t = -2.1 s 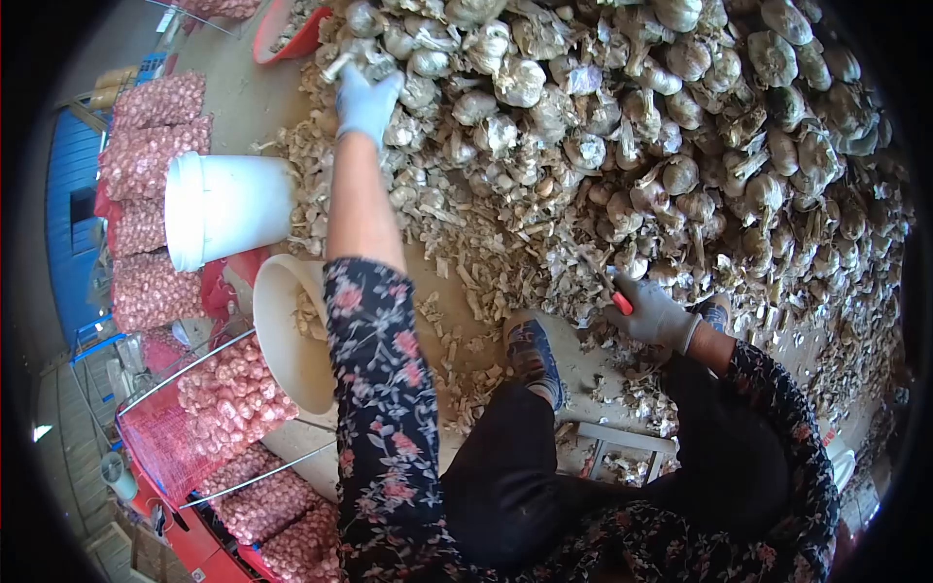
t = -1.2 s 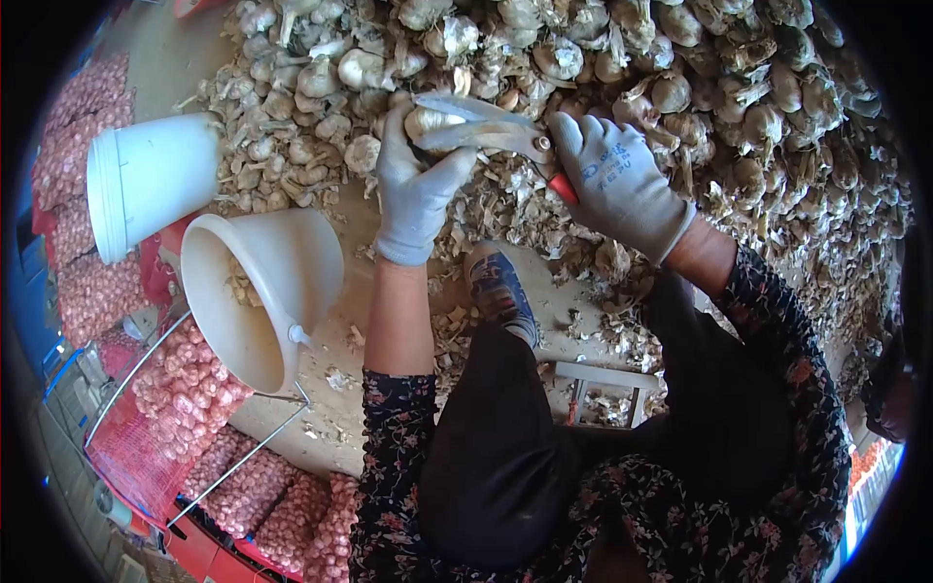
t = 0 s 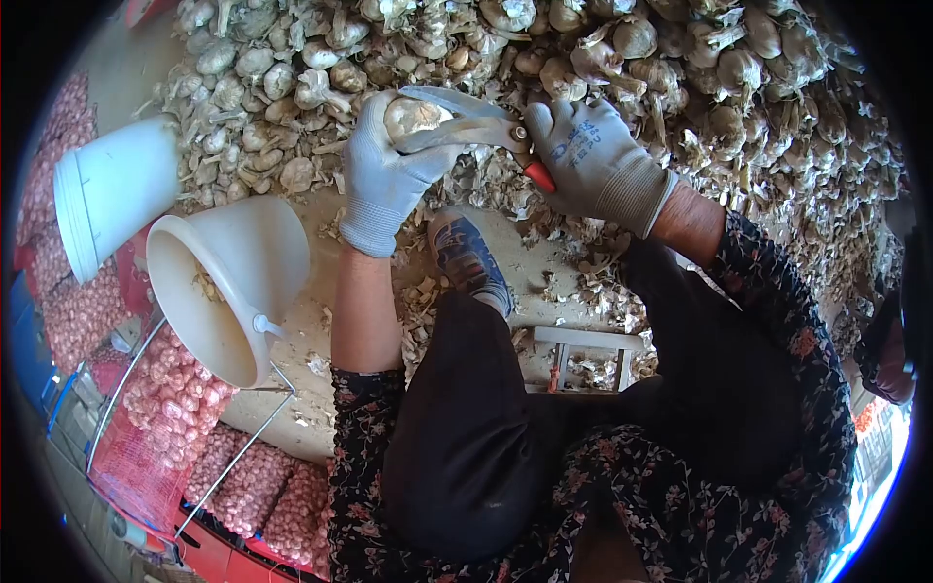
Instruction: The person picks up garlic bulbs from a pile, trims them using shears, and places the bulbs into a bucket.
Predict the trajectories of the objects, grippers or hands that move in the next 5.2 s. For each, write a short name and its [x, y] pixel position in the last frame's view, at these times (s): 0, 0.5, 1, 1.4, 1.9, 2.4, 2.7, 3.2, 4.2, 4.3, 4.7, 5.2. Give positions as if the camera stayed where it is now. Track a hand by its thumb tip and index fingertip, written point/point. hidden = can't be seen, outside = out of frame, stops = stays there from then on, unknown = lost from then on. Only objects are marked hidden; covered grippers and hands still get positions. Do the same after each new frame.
red-handled shears: [516, 133] [535, 169] [503, 153] [532, 159] [515, 179] [510, 152] [506, 165] [541, 175] [543, 171] [540, 173] [523, 190] [504, 170]
garlic bulb: [414, 120] [386, 127] [377, 144] [184, 276] [207, 308] hidden hidden hidden hidden hidden hidden hidden
garlic bulb: [297, 175] [297, 175] [297, 175] [297, 175] [330, 174] [398, 160] [406, 171] [403, 160] [190, 310] hidden hidden hidden
garlic bulb: hidden hidden hidden [361, 232] [361, 232] [361, 232] [361, 232] [361, 232] [361, 232] [361, 232] [387, 200] [430, 178]
left hand: [445, 141]/[412, 98] [403, 145]/[388, 100] [394, 145]/[391, 114] [224, 232]/[204, 230] [351, 180]/[330, 151] [425, 185]/[371, 113] [434, 199]/[386, 123] [417, 173]/[410, 132] [217, 281]/[199, 282] [297, 244]/[269, 240] [410, 205]/[385, 185] [463, 181]/[423, 158]
right hand: [533, 162]/[548, 119] [534, 210]/[542, 199] [494, 191]/[511, 201] [528, 198]/[541, 206] [523, 198]/[531, 178] [531, 182]/[533, 135] [530, 200]/[531, 145] [541, 196]/[552, 179] [538, 203]/[555, 194] [538, 204]/[556, 195] [542, 216]/[539, 180] [532, 208]/[539, 166]

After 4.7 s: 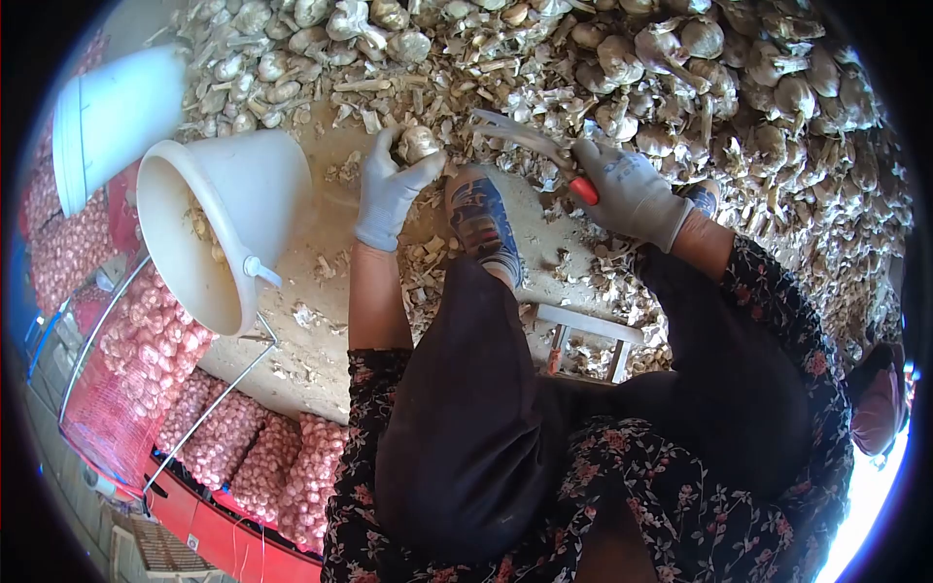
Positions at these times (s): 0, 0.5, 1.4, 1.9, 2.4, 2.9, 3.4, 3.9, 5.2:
red-handled shears: [563, 160] [548, 135] [543, 140] [596, 140] [589, 137] [580, 99] [570, 112] [593, 152] [586, 147]
garlic bulb: [417, 144] [475, 127] [462, 106] [145, 248] hidden hidden hidden hidden hidden
garlic bulb: [347, 19] [347, 19] [347, 19] [347, 19] [356, 23] [449, 70] [469, 83] [428, 73] hidden
garlic bulb: [408, 45] [408, 45] [408, 45] [408, 45] [408, 45] [408, 45] [408, 45] [408, 45] [402, 69]
left hand: [439, 154]/[414, 130] [507, 137]/[466, 106] [413, 113]/[474, 84] [151, 211]/[157, 209] [379, 32]/[359, 7] [490, 101]/[445, 32] [501, 111]/[454, 53] [455, 92]/[440, 62] [409, 66]/[397, 61]
right hand: [578, 191]/[581, 153] [571, 180]/[586, 139] [556, 171]/[572, 133] [600, 156]/[609, 144] [596, 162]/[608, 144] [600, 134]/[607, 76] [593, 145]/[598, 89] [594, 183]/[606, 171] [583, 179]/[601, 168]

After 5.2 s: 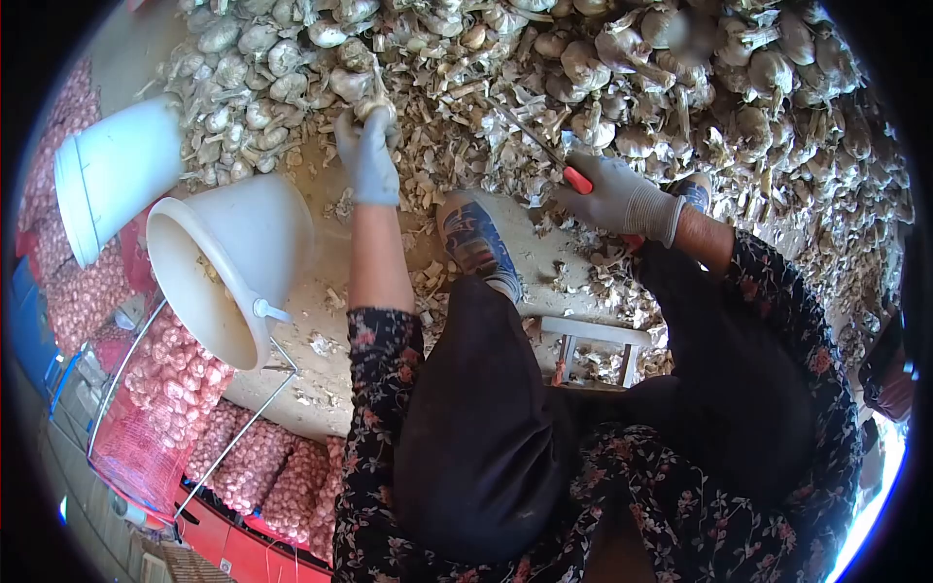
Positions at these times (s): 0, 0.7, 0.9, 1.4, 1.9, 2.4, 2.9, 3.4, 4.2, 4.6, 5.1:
red-handled shears: [560, 162] [558, 143] [536, 136] [528, 124] [540, 143] [566, 155] [528, 135] [555, 158] [530, 151] [529, 160] [567, 168]
garlic bulb: [375, 108] [397, 128] [400, 129] [419, 122] [432, 148] hidden hidden hidden hidden hidden hidden
garlic bulb: [350, 83] [350, 83] [350, 83] [350, 83] [350, 83] [350, 83] [408, 114] [377, 177] [419, 146] [432, 149] [212, 269]
left hand: [380, 105]/[369, 101] [416, 138]/[398, 110] [432, 137]/[399, 111] [459, 146]/[408, 93] [455, 165]/[436, 128] [332, 100]/[296, 83] [409, 120]/[403, 102] [388, 188]/[355, 164] [452, 174]/[416, 110] [463, 172]/[433, 126] [244, 246]/[231, 240]
right hand: [560, 194]/[579, 180] [556, 173]/[572, 166] [545, 168]/[554, 137] [562, 153]/[554, 93] [558, 168]/[572, 143] [579, 179]/[590, 153] [539, 161]/[554, 132] [554, 187]/[572, 177] [553, 182]/[562, 136] [551, 190]/[564, 151] [577, 191]/[591, 173]

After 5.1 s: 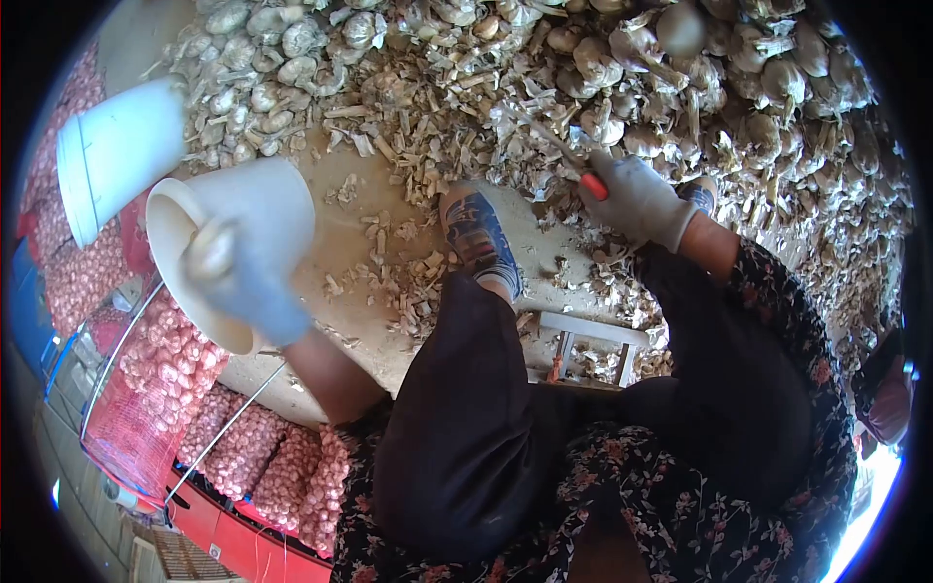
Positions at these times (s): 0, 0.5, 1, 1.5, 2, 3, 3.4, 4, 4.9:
red-handled shears: [574, 163] [572, 173] [544, 133] [549, 140] [586, 152] [548, 117] [550, 126] [556, 155] [579, 153]
brownish garlic bulb: [386, 87] [382, 89] [433, 114] [464, 126] [177, 259] hidden hidden hidden hidden
garlic bulb: [362, 29] [362, 29] [362, 29] [362, 29] [362, 29] [443, 89] [461, 96] [444, 124] [197, 264]
left hand: [244, 228]/[231, 222] [402, 101]/[380, 71] [448, 150]/[427, 78] [467, 154]/[459, 90] [189, 241]/[167, 241] [479, 117]/[433, 67] [495, 111]/[455, 70] [404, 107]/[444, 86] [360, 80]/[320, 74]
right hand: [583, 187]/[598, 170] [584, 201]/[600, 180] [564, 167]/[579, 127] [566, 183]/[583, 153] [588, 180]/[601, 160] [561, 148]/[580, 105] [562, 154]/[582, 131] [545, 197]/[557, 174] [575, 193]/[592, 193]

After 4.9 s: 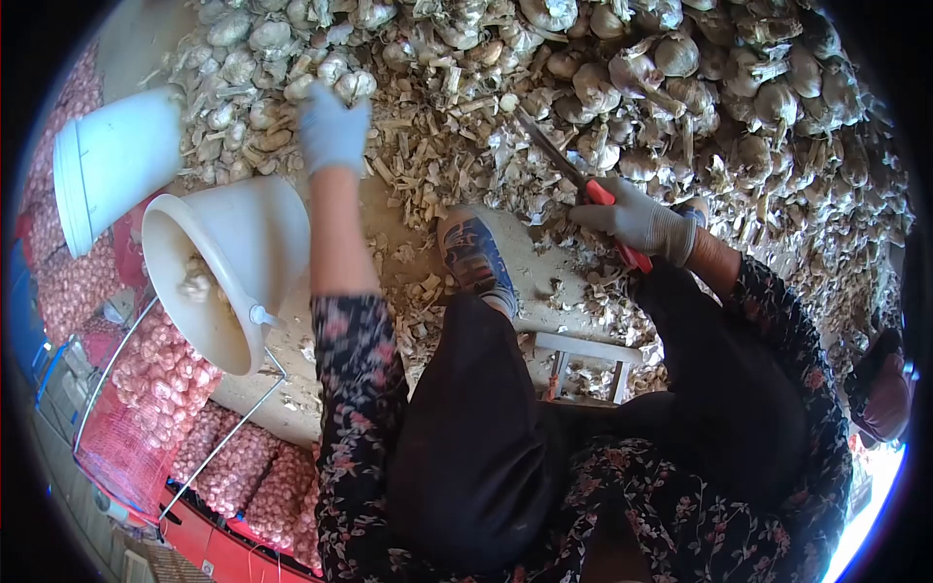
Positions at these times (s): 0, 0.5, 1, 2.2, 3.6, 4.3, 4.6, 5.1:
red-handled shears: [577, 179] [563, 159] [545, 159] [536, 191] [541, 159] [556, 155] [547, 156] [556, 172]
garlic bulb: [353, 87] [405, 123] [441, 140] [463, 169] hidden hidden hidden hidden
garlic bulb: [332, 69] [332, 69] [332, 69] [332, 69] [447, 116] [456, 138] [455, 143] [444, 175]
left hand: [361, 101]/[322, 94] [428, 141]/[407, 101] [482, 170]/[435, 115] [463, 170]/[461, 136] [456, 125]/[445, 99] [473, 166]/[446, 99] [482, 172]/[455, 111] [464, 202]/[452, 153]
right hand: [574, 219]/[590, 218] [571, 193]/[585, 160] [570, 197]/[571, 135] [534, 230]/[549, 211] [534, 185]/[554, 177] [577, 187]/[578, 138] [561, 190]/[572, 143] [567, 202]/[583, 181]

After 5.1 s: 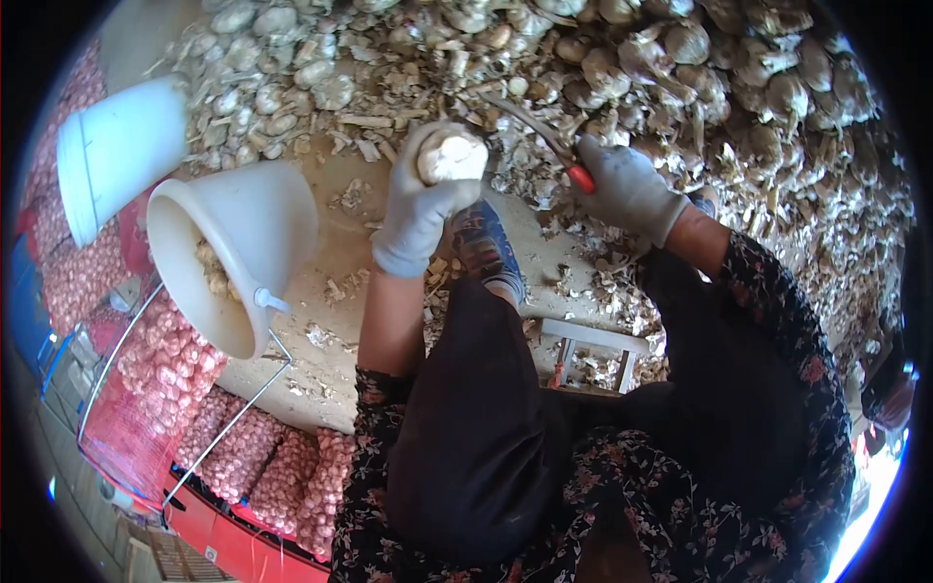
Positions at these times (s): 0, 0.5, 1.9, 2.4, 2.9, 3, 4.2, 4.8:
red-handled shears: [564, 156] [607, 155] [554, 122] [595, 154] [600, 165] [586, 164] [574, 156] [526, 145]
garlic bulb: [450, 156] [191, 272] hidden hidden hidden hidden hidden hidden
garlic bulb: [313, 73] [313, 73] [458, 103] [470, 93] [449, 98] [461, 103] hidden hidden
garlic bulb: [334, 92] [334, 92] [334, 92] [334, 92] [334, 92] [334, 92] [355, 105] [440, 98]
left hand: [471, 183]/[458, 134] [204, 254]/[175, 265] [490, 126]/[442, 74] [501, 119]/[456, 67] [479, 117]/[457, 87] [490, 122]/[471, 92] [333, 101]/[354, 92] [450, 120]/[420, 77]
right hand: [575, 186]/[592, 165] [608, 180]/[620, 168] [576, 160]/[581, 102] [595, 179]/[606, 170] [593, 203]/[617, 183] [579, 202]/[601, 178] [575, 191]/[594, 176] [527, 189]/[535, 200]

